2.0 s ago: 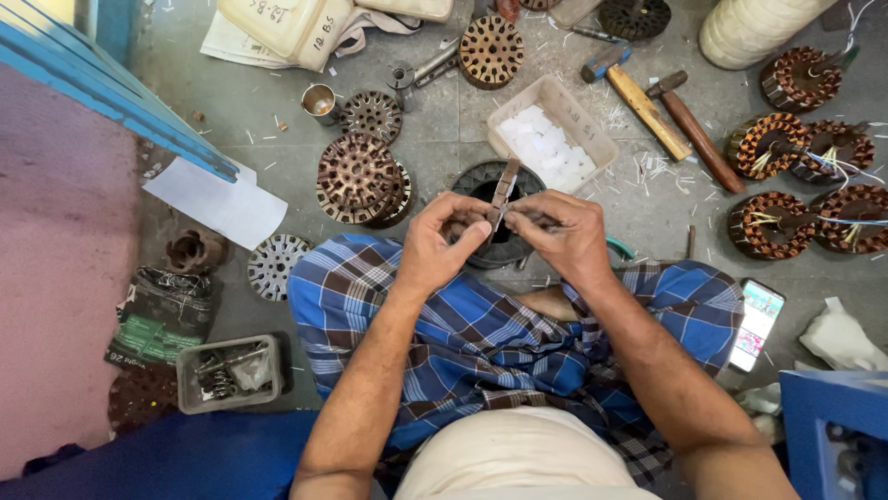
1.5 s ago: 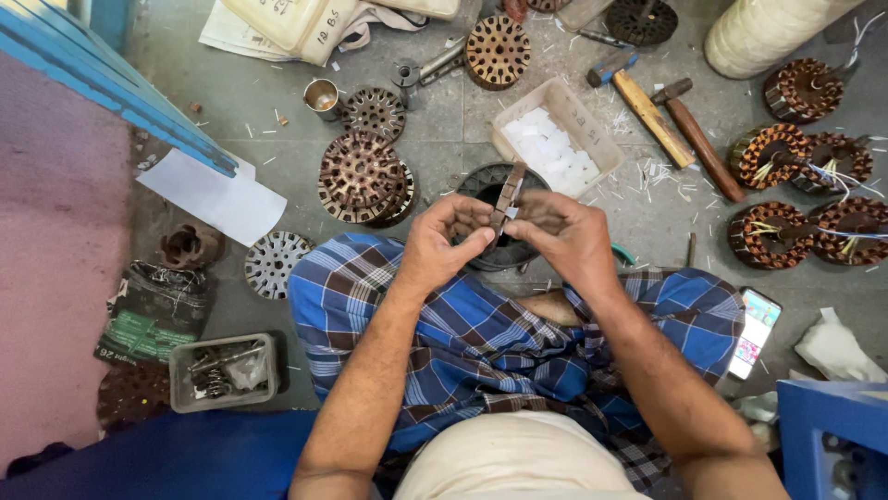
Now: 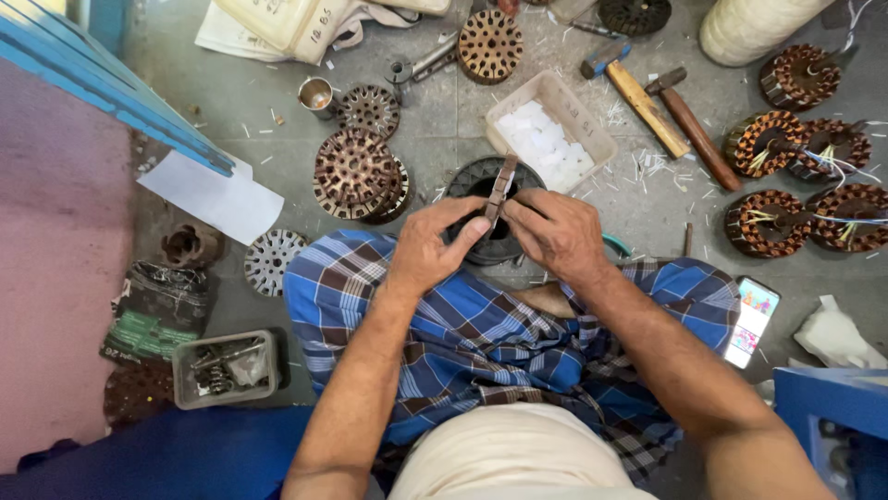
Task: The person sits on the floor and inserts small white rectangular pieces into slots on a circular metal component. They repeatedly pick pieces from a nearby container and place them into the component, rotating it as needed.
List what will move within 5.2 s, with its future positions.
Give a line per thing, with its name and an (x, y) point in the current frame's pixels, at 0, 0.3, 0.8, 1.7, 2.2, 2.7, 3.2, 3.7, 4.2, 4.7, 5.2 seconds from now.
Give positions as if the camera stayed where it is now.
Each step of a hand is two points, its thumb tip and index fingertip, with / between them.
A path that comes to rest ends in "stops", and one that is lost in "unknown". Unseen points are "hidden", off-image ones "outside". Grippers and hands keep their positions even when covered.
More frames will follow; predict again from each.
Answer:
small white insulation piece: hidden hidden hidden hidden (540, 269) (531, 285) (517, 287) (504, 206) stops
left hand: (485, 225)/(483, 205) (495, 234)/(484, 212) (496, 221)/(481, 197) (482, 231)/(474, 216) (532, 282)/(527, 274) (523, 293)/(524, 281) (511, 285)/(501, 282) (494, 225)/(484, 197) (492, 232)/(486, 205) stops
right hand: (511, 219)/(509, 205) (557, 177)/(560, 163) (550, 171)/(550, 169) (559, 181)/(562, 178) (553, 272)/(553, 258) (543, 291)/(541, 280) (526, 308)/(522, 278) (512, 208)/(514, 196) (510, 204)/(512, 197) (519, 212)/(519, 193) (513, 210)/(513, 202)

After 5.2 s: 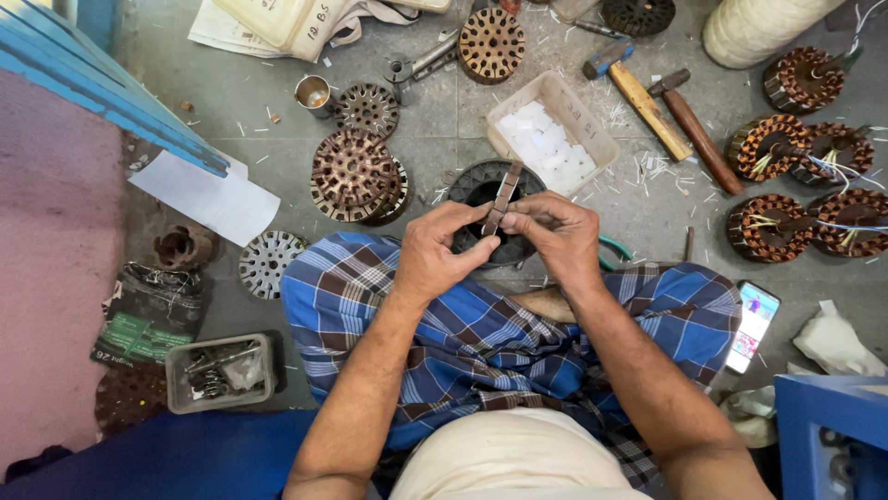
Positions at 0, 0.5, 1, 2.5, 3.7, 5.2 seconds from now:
small white insulation piece: hidden hidden hidden hidden (482, 283) (506, 296)
left hand: (493, 244)/(485, 205) (493, 243)/(484, 212) (489, 242)/(475, 201) (461, 225)/(458, 219) (432, 232)/(482, 203) (502, 290)/(494, 292)
right hand: (512, 217)/(513, 209) (504, 228)/(508, 214) (513, 236)/(500, 209) (556, 162)/(562, 152) (541, 246)/(538, 235) (518, 312)/(515, 285)

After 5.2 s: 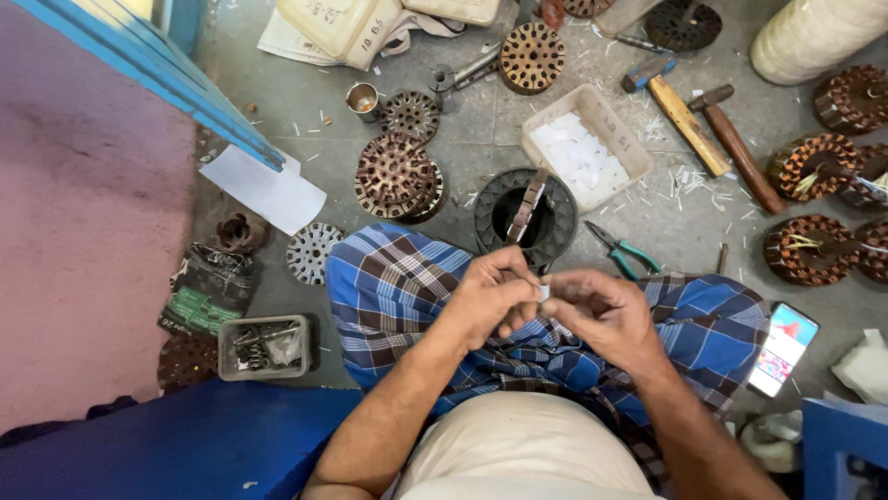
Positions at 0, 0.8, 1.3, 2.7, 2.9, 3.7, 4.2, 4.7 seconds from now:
slotted metal stator disc with white inserts: (527, 206) (544, 197) (537, 200) (540, 199) (538, 196) (533, 195) (540, 191) (543, 193)
small white insulation piece: (542, 292) (544, 207) (541, 209) hidden hidden hidden hidden hidden
small white insulation piece: hidden hidden hidden hidden hidden hidden (600, 179) (577, 205)
left hand: (539, 286)/(531, 287) (526, 234)/(528, 203) (521, 234)/(526, 206) (526, 236)/(528, 207) (532, 246)/(518, 216) (522, 233)/(512, 213) (529, 228)/(517, 204) (527, 226)/(522, 199)
right hand: (554, 309)/(553, 283) (552, 212)/(553, 201) (546, 211)/(549, 202) (543, 225)/(548, 209) (576, 203)/(580, 186) (585, 174)/(590, 170) (599, 180)/(609, 176) (582, 213)/(587, 207)

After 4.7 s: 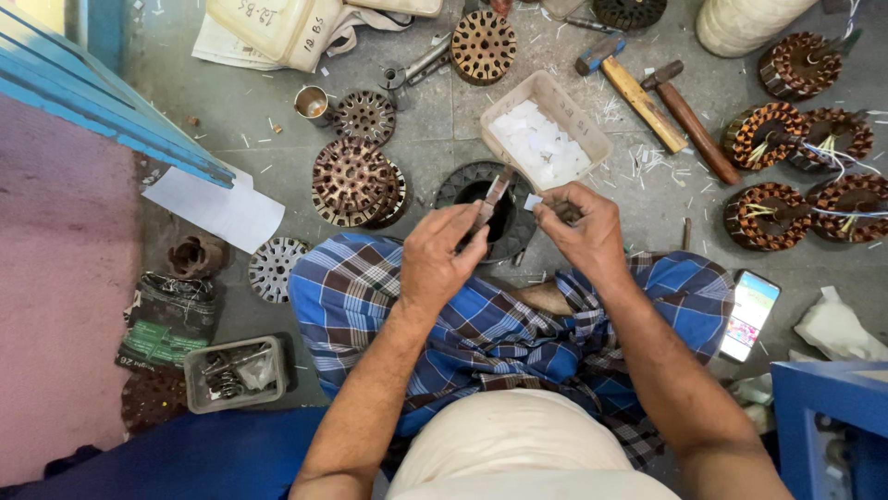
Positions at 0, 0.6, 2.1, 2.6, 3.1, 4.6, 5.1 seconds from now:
slotted metal stator disc with white inserts: (491, 201) (486, 205) (489, 201) (491, 204) (493, 206) (496, 239) (494, 240)
small white insulation piece: (533, 203) (525, 227) (485, 214) (496, 211) (492, 216) hidden hidden
left hand: (484, 231)/(476, 204) (479, 238)/(460, 214) (475, 225)/(478, 206) (477, 226)/(478, 205) (478, 230)/(480, 208) (509, 275)/(490, 212) (519, 291)/(508, 194)
right hand: (538, 210)/(542, 203) (532, 233)/(532, 226) (500, 217)/(503, 207) (498, 220)/(506, 205) (501, 218)/(503, 212) (512, 273)/(532, 193) (526, 284)/(528, 202)

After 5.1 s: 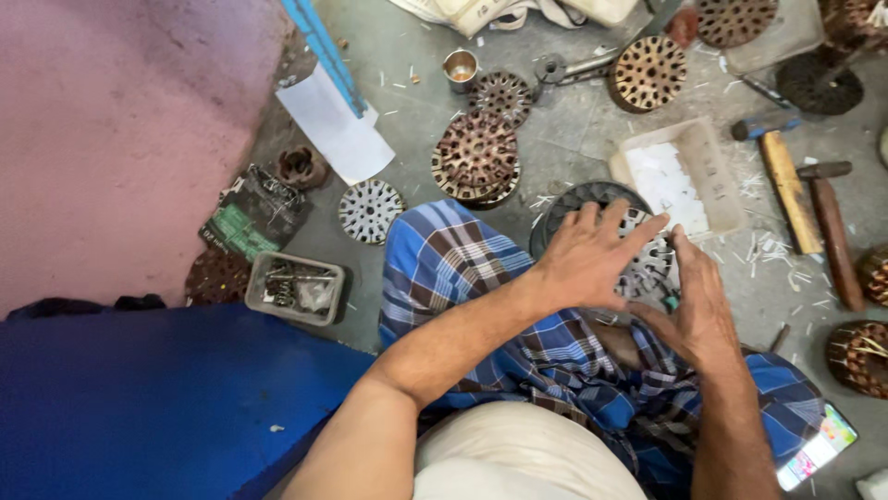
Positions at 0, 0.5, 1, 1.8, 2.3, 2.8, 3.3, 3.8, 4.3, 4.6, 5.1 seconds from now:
slotted metal stator disc with white inserts: (638, 253) (376, 143) (384, 182) (403, 198) stops
rusty brown slotted stator disc: (476, 150) (476, 150) (476, 150) (495, 154) (627, 221) (640, 225) stops
small white insulation piece: hidden hidden hidden hidden hidden (690, 239) (647, 292) (641, 319) (659, 243) (651, 226) (648, 222)
left hand: (633, 311)/(669, 214) (406, 154)/(329, 115) (411, 204)/(358, 156) (529, 180)/(535, 101) (643, 265)/(658, 164) (650, 255)/(677, 182) (643, 298)/(640, 288) (642, 313)/(642, 308) (626, 242)/(627, 230) (632, 234)/(637, 215) (629, 231)/(634, 213)
right hand: (631, 308)/(680, 230) (643, 271)/(712, 209) (674, 205)/(683, 181) (693, 211)/(694, 198) (718, 228)/(737, 199) (688, 247)/(704, 228) (653, 303)/(672, 272) (641, 314)/(649, 311) (665, 257)/(675, 242) (655, 237)/(661, 224) (654, 235)/(657, 219)

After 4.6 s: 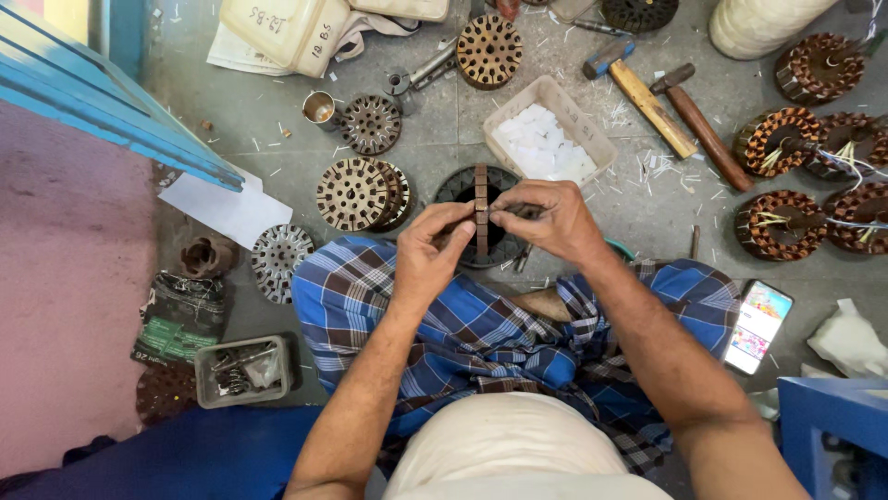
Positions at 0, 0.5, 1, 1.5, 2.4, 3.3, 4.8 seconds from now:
left hand: (471, 225)/(471, 207) (471, 223)/(470, 204) (469, 224)/(469, 207) (471, 223)/(470, 206) (461, 230)/(466, 211) (444, 217)/(448, 201) (499, 282)/(490, 280)
right hand: (497, 219)/(497, 205) (497, 216)/(496, 200) (502, 214)/(500, 205) (496, 219)/(496, 210) (494, 224)/(490, 214) (539, 170)/(543, 163) (516, 295)/(513, 269)

